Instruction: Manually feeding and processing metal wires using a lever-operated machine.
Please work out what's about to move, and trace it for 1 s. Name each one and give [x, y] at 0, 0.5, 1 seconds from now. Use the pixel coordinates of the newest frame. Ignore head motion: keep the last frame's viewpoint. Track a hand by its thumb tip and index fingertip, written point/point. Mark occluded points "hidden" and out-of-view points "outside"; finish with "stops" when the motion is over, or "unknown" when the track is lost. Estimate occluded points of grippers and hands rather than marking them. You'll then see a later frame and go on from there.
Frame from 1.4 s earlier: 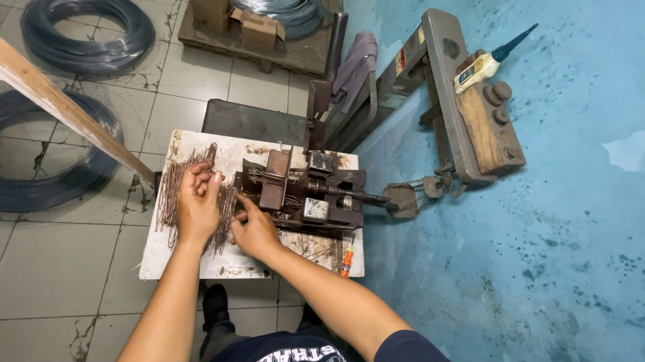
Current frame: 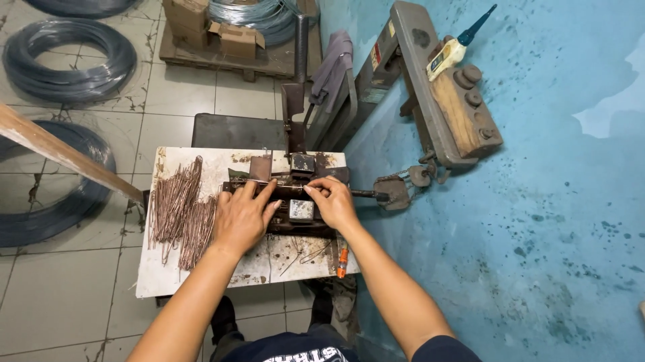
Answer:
left hand: [276, 205]/[273, 185] [279, 196]/[275, 191] [267, 194]/[274, 188]
right hand: [308, 190]/[308, 187] [279, 222]/[279, 219] [378, 210]/[382, 197]

